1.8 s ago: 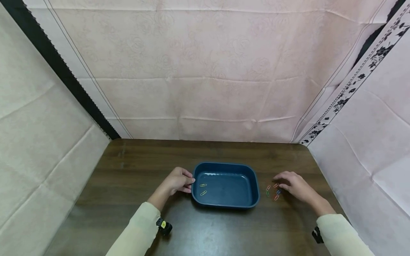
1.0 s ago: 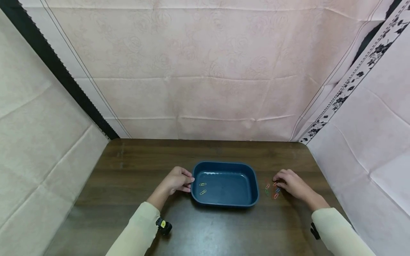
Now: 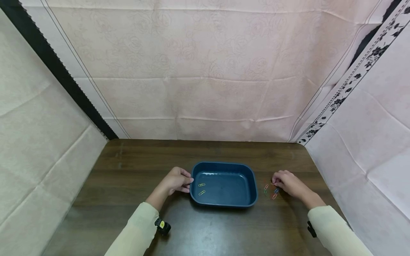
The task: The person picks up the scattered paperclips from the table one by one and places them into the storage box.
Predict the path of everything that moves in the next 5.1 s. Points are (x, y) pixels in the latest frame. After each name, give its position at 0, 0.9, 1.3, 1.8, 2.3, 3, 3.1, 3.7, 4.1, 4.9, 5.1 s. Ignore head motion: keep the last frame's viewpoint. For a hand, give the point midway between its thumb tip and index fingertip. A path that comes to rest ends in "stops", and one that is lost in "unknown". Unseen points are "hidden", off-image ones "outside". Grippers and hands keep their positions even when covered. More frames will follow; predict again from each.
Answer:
pink paperclip: (273, 183) (264, 175) (258, 173) (252, 170) (242, 173) (228, 179) (226, 181) (219, 184) (214, 189) (213, 192) (212, 193)
right hand: (273, 184) (263, 176) (258, 173) (252, 171) (241, 173) (228, 179) (226, 180) (219, 184) (213, 189) (210, 193) (209, 193)

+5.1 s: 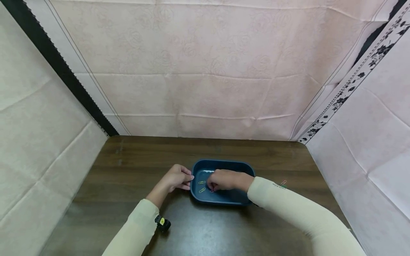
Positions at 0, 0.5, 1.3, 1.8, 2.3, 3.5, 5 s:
right hand: (210, 191) (210, 191) (213, 187) (219, 184) (229, 179) (259, 169) (263, 179)

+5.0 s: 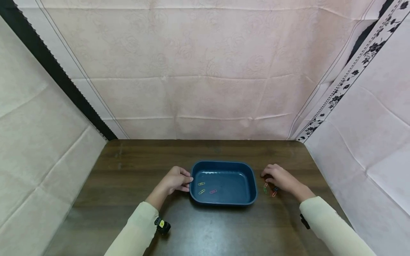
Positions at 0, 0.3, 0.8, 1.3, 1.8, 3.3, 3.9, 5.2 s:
dark red paperclip: (263, 178) (263, 178) (264, 178) (264, 178) (264, 177) (249, 168) (234, 171) (218, 178)
right hand: (262, 179) (262, 179) (263, 179) (263, 179) (264, 176) (247, 169) (233, 171) (217, 180)

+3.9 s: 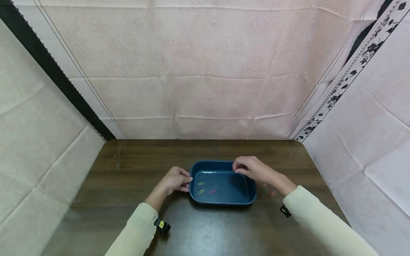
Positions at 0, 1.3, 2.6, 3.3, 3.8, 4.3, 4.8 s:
dark red paperclip: (234, 171) (217, 178) (211, 184) stops
right hand: (233, 171) (217, 180) (210, 185) (209, 185) (208, 185) (209, 183) (212, 180)

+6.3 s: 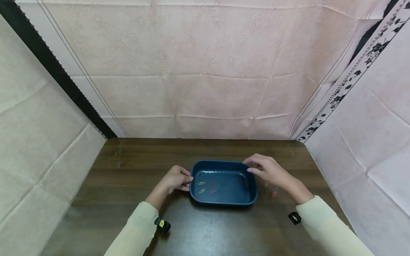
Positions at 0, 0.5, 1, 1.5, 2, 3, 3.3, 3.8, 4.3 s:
right hand: (245, 167) (259, 165) (269, 167) (278, 173) (282, 178) stops

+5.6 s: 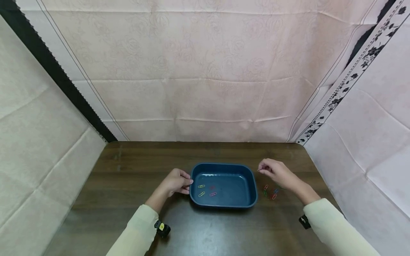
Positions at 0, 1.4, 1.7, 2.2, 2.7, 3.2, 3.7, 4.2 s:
light pink paperclip: (258, 171) (224, 174) (219, 174) (211, 176) (206, 178) (202, 180) stops
right hand: (258, 171) (223, 175) (218, 174) (210, 176) (205, 178) (201, 180) stops

